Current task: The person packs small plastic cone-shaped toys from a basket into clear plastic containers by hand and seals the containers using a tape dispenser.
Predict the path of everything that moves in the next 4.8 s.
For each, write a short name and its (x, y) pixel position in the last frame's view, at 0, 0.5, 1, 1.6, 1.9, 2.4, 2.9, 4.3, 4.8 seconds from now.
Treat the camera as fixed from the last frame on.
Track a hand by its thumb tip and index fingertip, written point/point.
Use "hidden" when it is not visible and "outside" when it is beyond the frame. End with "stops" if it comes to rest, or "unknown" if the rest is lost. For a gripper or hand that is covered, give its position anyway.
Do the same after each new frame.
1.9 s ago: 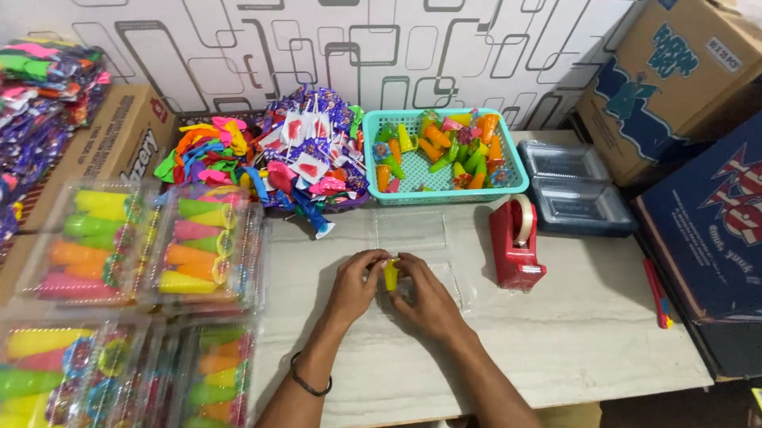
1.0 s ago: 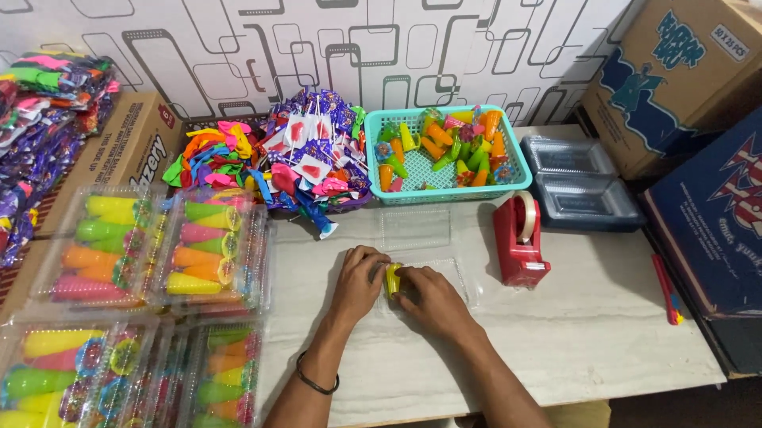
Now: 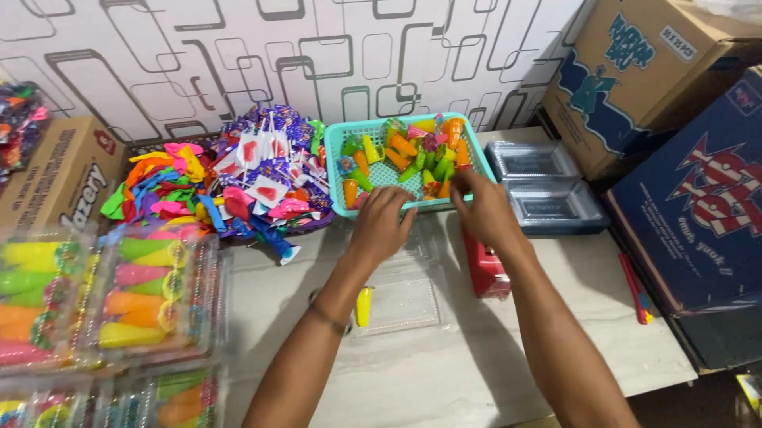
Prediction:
orange plastic cone toy: (444, 188) (445, 188) (446, 189) (404, 248) (388, 297) (389, 297) (386, 303) (386, 311) (386, 311)
left hand: (414, 211)/(413, 199) (435, 192)/(438, 180) (443, 183)/(441, 171) (387, 245)/(392, 221) (372, 286)/(384, 275) (368, 288)/(385, 278) (371, 292)/(390, 283) (428, 166)/(424, 150) (433, 152)/(428, 136)
right hand: (452, 192)/(451, 181) (449, 185)/(447, 182) (451, 184)/(449, 177) (406, 270)/(415, 253) (387, 317)/(394, 301) (385, 312)/(391, 294) (383, 319)/(388, 302) (459, 138)/(454, 130) (447, 145)/(443, 136)

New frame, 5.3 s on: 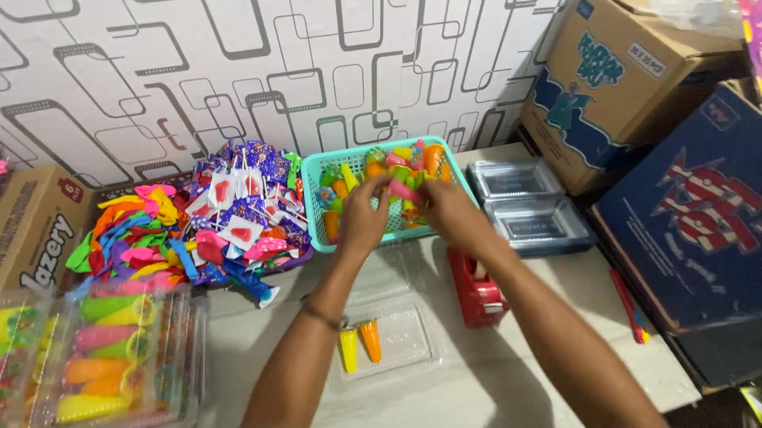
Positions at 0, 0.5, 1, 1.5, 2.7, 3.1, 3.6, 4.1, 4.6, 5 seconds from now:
pink plastic cone toy: (402, 190) (393, 328) (392, 328) (392, 330) (388, 335) (388, 336) (392, 340) stops
green plastic cone toy: (341, 213) (341, 213) (341, 213) (341, 213) (341, 213) (341, 213) (341, 213) (348, 208) (356, 203) (404, 306)
left hand: (388, 190)/(390, 177) (376, 326)/(384, 318) (377, 322)/(384, 316) (380, 328)/(385, 322) (376, 321)/(380, 319) (377, 321)/(380, 318) (331, 230)/(334, 223) (336, 207)/(339, 205) (345, 199)/(349, 189) (384, 306)/(393, 292)
right hand: (418, 206)/(419, 198) (400, 359)/(404, 347) (396, 353)/(400, 352) (394, 356)/(396, 348) (388, 365)/(387, 341) (389, 366)/(387, 341) (371, 236)/(371, 225) (352, 221)/(352, 217) (363, 215)/(371, 211) (412, 328)/(422, 328)

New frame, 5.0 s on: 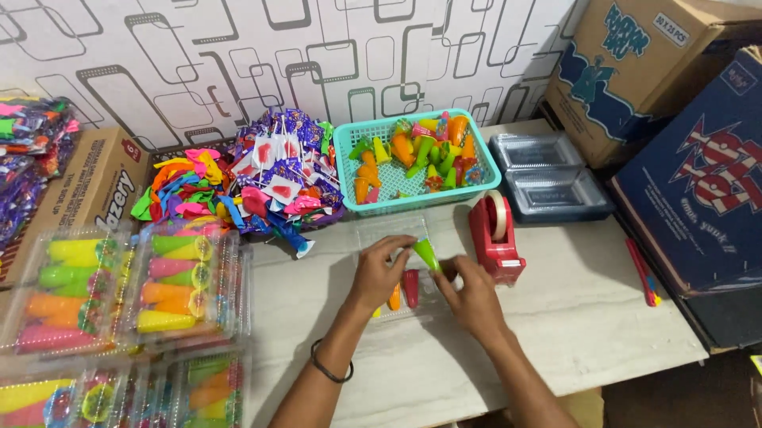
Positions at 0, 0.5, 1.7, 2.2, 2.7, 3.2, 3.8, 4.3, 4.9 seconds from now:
green plastic cone toy: (426, 254) (429, 277) stops
yellow plastic cone toy: hidden hidden hidden hidden hidden hidden (419, 179) (390, 290) (386, 294)
left hand: (408, 252)/(417, 240) (418, 265)/(428, 262) (417, 269)/(423, 267) (424, 268)/(422, 257) (415, 177)/(422, 171) (422, 185)/(429, 170) (414, 201)/(414, 193) (385, 316)/(381, 314) (386, 316)/(382, 313)
right hand: (432, 274)/(442, 274) (432, 296)/(438, 291) (429, 299)/(430, 286) (433, 298)/(435, 282) (443, 159)/(438, 153) (437, 179)/(429, 168) (424, 197)/(427, 183) (399, 315)/(399, 298) (392, 316)/(392, 301)

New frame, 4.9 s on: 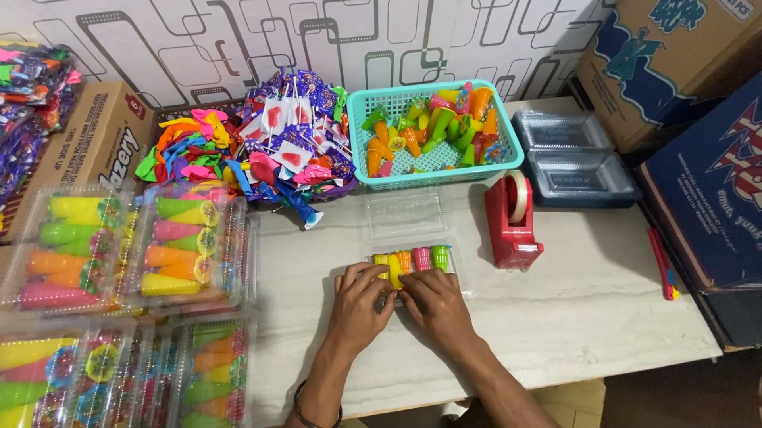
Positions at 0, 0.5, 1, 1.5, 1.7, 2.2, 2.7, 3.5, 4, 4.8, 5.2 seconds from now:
green plastic cone toy: hidden hidden hidden hidden hidden hidden (467, 135) (438, 260) (423, 273) (416, 269) (417, 268)
left hand: (394, 293)/(390, 289) (395, 291)/(393, 289) (392, 286)/(394, 282) (386, 249)/(386, 233) (435, 176)/(436, 154) (455, 155)/(455, 138) (463, 138)/(460, 128) (440, 277)/(434, 244) (424, 296)/(422, 270) (414, 287)/(414, 276) (413, 286)/(409, 281)
right hand: (401, 294)/(401, 279) (401, 292)/(401, 278) (407, 288)/(404, 273) (450, 250)/(449, 229) (484, 154)/(485, 137) (472, 141)/(476, 134) (474, 130)/(475, 128) (445, 285)/(447, 261) (427, 295)/(428, 273) (430, 286)/(422, 276) (430, 284)/(422, 276)

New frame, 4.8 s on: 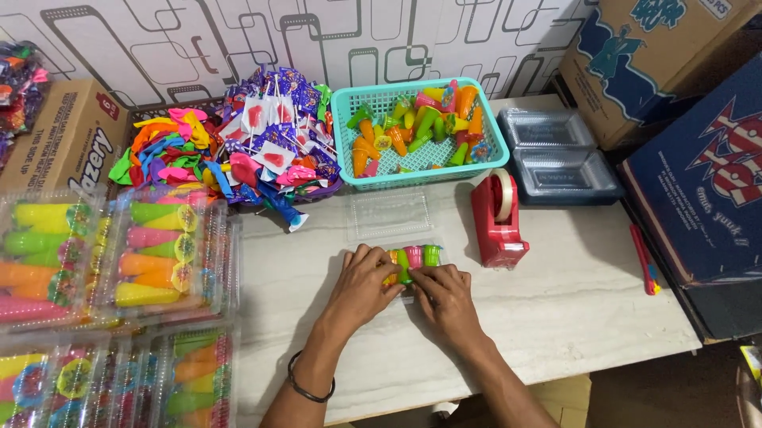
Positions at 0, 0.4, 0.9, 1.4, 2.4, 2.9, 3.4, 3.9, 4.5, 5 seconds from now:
orange plastic cone toy: (396, 140) (396, 140) (396, 140) (398, 134) (408, 167) (420, 254) (422, 255) (426, 268) stops
left hand: (400, 286)/(400, 274) (400, 284)/(396, 279) (387, 184)/(382, 175) (383, 143)/(395, 123) (405, 179)/(398, 154) (422, 267)/(419, 250) (415, 268)/(420, 244) (418, 292)/(413, 251) (414, 290)/(417, 255) (414, 289)/(415, 257)
right hand: (416, 284)/(408, 274) (416, 283)/(408, 274) (429, 172)/(426, 163) (396, 145)/(412, 148) (422, 174)/(431, 164) (423, 284)/(434, 261) (421, 279)/(423, 260) (423, 289)/(425, 275) (428, 287)/(429, 275) (427, 286)/(429, 269)

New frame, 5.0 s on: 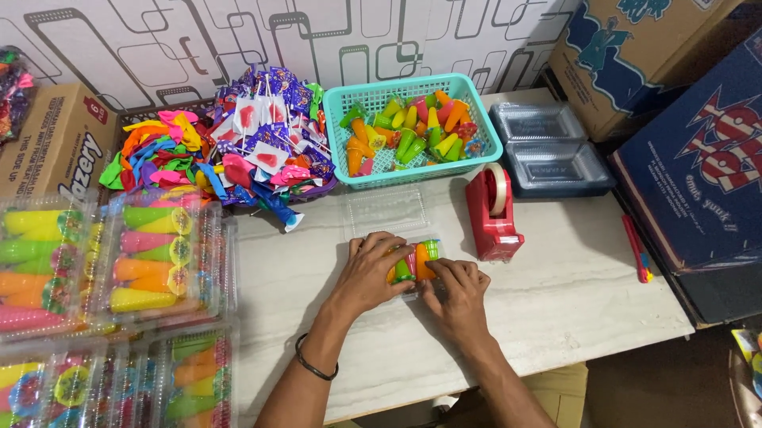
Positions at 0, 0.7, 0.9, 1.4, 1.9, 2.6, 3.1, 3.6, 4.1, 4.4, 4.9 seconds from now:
clear plastic clamshell container: (393, 243) (393, 243) (393, 243) (393, 243) (399, 250) (399, 256) (398, 267) (387, 210) stops
yellow plastic cone toy: (366, 271) (366, 271) (366, 271) (366, 271) (366, 271) (366, 271) (364, 274) (355, 215) stops
orange plastic cone toy: (391, 272) (391, 272) (391, 272) (391, 272) (391, 272) (391, 272) (387, 268) (376, 211) stops
pink plastic cone toy: (411, 259) (411, 259) (411, 259) (411, 259) (411, 259) (411, 259) (409, 260) (396, 205) stops
green plastic cone toy: (432, 251) (432, 251) (432, 251) (432, 251) (432, 251) (432, 251) (431, 254) (415, 199) stops
yellow plastic cone toy: (379, 271) (379, 271) (379, 271) (379, 271) (379, 271) (379, 271) (377, 276) (366, 218) stops
green plastic cone toy: (402, 270) (402, 270) (402, 270) (402, 270) (402, 270) (402, 270) (401, 270) (388, 214) stops
orange plastic cone toy: (421, 262) (422, 263) (423, 262) (423, 261) (427, 264) (427, 264) (422, 264) (408, 209) stops
left hand: (413, 284)/(413, 252) (413, 284)/(414, 250) (413, 286)/(413, 251) (420, 284)/(411, 247) (353, 236)/(334, 214) (338, 237)/(347, 226) (360, 284)/(343, 240) (354, 234)/(347, 216) (353, 225)/(338, 196) (355, 228)/(322, 193) (357, 237)/(320, 196)
right hand: (425, 280)/(427, 264) (425, 280)/(426, 266) (423, 278)/(425, 266) (425, 276)/(428, 259) (440, 229)/(443, 217) (452, 229)/(444, 221) (439, 266)/(436, 237) (427, 237)/(430, 205) (428, 242)/(440, 201) (426, 241)/(454, 192) (427, 244)/(460, 200)

